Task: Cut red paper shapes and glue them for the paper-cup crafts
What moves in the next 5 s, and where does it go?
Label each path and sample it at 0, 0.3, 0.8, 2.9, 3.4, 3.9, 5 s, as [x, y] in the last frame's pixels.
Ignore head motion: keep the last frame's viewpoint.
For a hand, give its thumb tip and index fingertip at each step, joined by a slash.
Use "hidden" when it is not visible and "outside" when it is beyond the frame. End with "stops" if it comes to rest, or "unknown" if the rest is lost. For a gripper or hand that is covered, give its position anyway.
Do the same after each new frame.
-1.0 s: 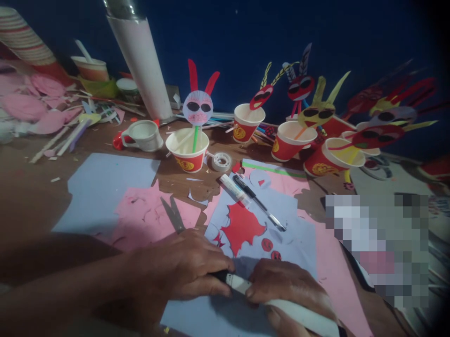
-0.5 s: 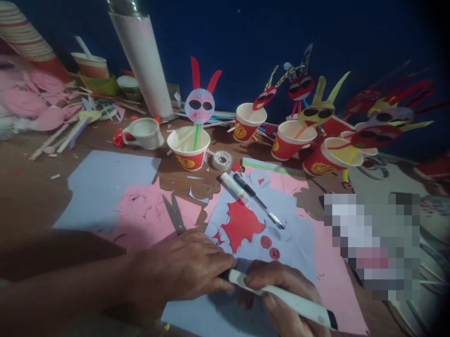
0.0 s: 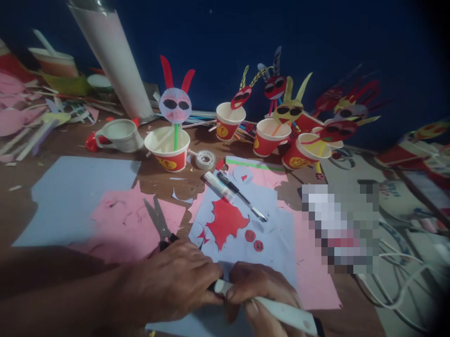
white marker with black cap: [266, 306] [267, 312] [276, 300] [171, 188] [150, 182] stops
small red paper circle: [250, 236] [250, 236] [250, 236] [250, 236] [250, 236] [250, 236] [234, 247]
left hand: [223, 300]/[213, 286] [225, 306]/[209, 293] [223, 300]/[209, 279] [152, 194]/[151, 201] [133, 190]/[137, 178] [210, 235]/[211, 240] [226, 276]/[221, 277]
right hand: [250, 298]/[230, 304] [248, 306]/[225, 317] [261, 303]/[242, 307] unknown

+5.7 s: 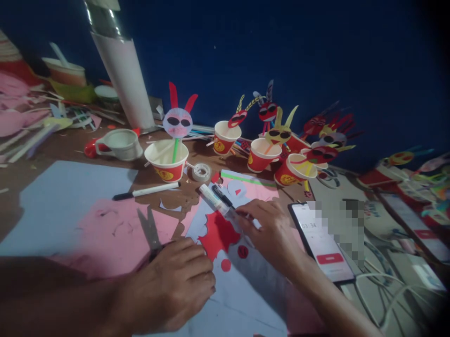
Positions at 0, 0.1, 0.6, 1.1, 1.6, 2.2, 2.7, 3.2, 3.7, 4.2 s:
white glue stick: [214, 200] [213, 198] [214, 227] [211, 264] [214, 254] [214, 265] [223, 240] [240, 226] [216, 240] [213, 239]
clear glue stick cap: [205, 190] [204, 190] [195, 224] [196, 235] [198, 246] [205, 260] [198, 233] [188, 218] hidden hidden
left hand: [210, 286]/[208, 294] [209, 283]/[207, 291] [204, 251]/[216, 231] [217, 272]/[227, 258] [213, 258]/[216, 251] [213, 265]/[206, 271] [210, 235]/[208, 235] [196, 221]/[196, 218] [212, 236]/[203, 250] [213, 240]/[209, 244]
right hand: [238, 215]/[236, 214] [224, 213]/[228, 209] [232, 234]/[228, 229] [220, 290]/[222, 240] [222, 271]/[215, 257] [211, 275]/[218, 270] [234, 256]/[229, 239] [249, 236]/[243, 225] [224, 257]/[222, 239] [226, 262]/[226, 261]

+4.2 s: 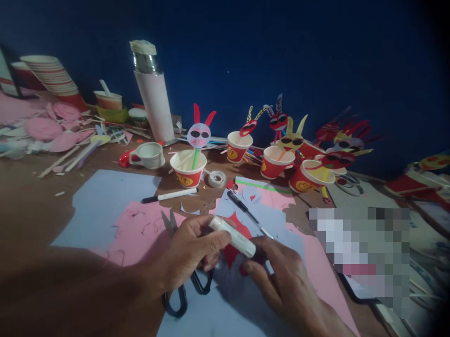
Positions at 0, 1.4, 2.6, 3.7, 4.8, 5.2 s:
white glue stick: [233, 237] [228, 235] [268, 279] [268, 283] [261, 275] [261, 278]
left hand: [234, 236]/[230, 241] [230, 238]/[230, 234] [221, 305]/[227, 304] [225, 313]/[224, 309] [230, 289]/[234, 291] [233, 290]/[236, 291]
right hand: [247, 259]/[246, 261] [248, 245]/[237, 246] [266, 279]/[262, 273] [259, 282]/[245, 277] [252, 274]/[244, 269] [252, 275]/[244, 269]

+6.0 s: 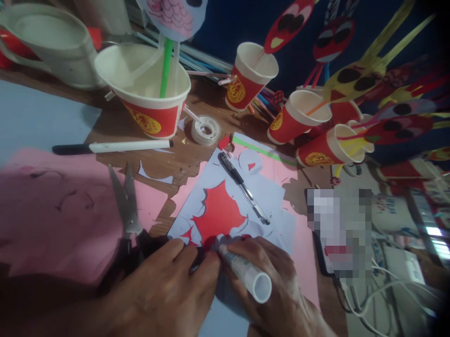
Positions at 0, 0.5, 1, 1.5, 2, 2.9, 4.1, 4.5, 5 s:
white glue stick: [246, 271] [250, 274] [246, 271] [247, 267] [245, 269] [306, 243] [315, 256] [320, 260] [335, 267]
left hand: [204, 281]/[214, 273] [202, 283]/[213, 275] [201, 285]/[211, 276] [201, 284]/[212, 278] [203, 303]/[208, 280] [197, 308]/[218, 273] [218, 258]/[225, 253] [246, 240]/[242, 236] [246, 237]/[247, 240]
right hand: [232, 270]/[228, 255] [237, 273]/[232, 261] [231, 270]/[226, 256] [235, 266]/[228, 254] [234, 269]/[226, 255] [291, 244]/[278, 238] [285, 251]/[294, 231] [296, 257]/[304, 234] [307, 259]/[315, 238]

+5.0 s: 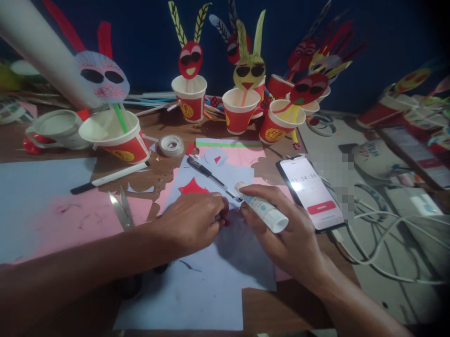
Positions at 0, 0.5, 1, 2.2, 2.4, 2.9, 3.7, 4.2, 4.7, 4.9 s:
white glue stick: [263, 209] [262, 210] [245, 211] [231, 217] [227, 218] [229, 219] [228, 219] [227, 223] [230, 224] [231, 215]
left hand: [216, 215]/[221, 218] [210, 227]/[209, 235] [200, 246]/[207, 252] [201, 258]/[209, 252] [200, 256]/[208, 252] stops
right hand: [248, 212]/[240, 192] [247, 212]/[240, 194] [235, 214]/[231, 212] [220, 217]/[219, 215] [217, 219]/[216, 217] [219, 220]/[217, 217] [218, 221]/[216, 218] [216, 223]/[215, 219] [217, 225]/[216, 219] [218, 220]/[217, 215]

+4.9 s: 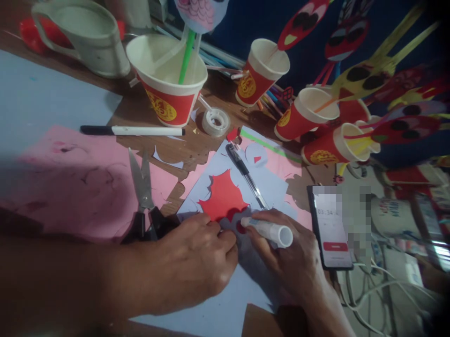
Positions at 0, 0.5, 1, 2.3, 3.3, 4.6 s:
white glue stick: [269, 230] [271, 231] [273, 230] [295, 239] [309, 218] [304, 225]
small red paper circle: [240, 227] [240, 227] [240, 227] hidden [249, 250] [241, 238]
left hand: [216, 256]/[222, 259] [215, 257]/[223, 258] [215, 255]/[223, 257] [246, 241]/[255, 252] [252, 250]/[242, 262] [253, 239]/[248, 234]
right hand: [251, 229]/[250, 223] [252, 229]/[251, 222] [257, 232]/[256, 227] [297, 230]/[277, 234] [310, 214]/[293, 210] [305, 219]/[288, 218]

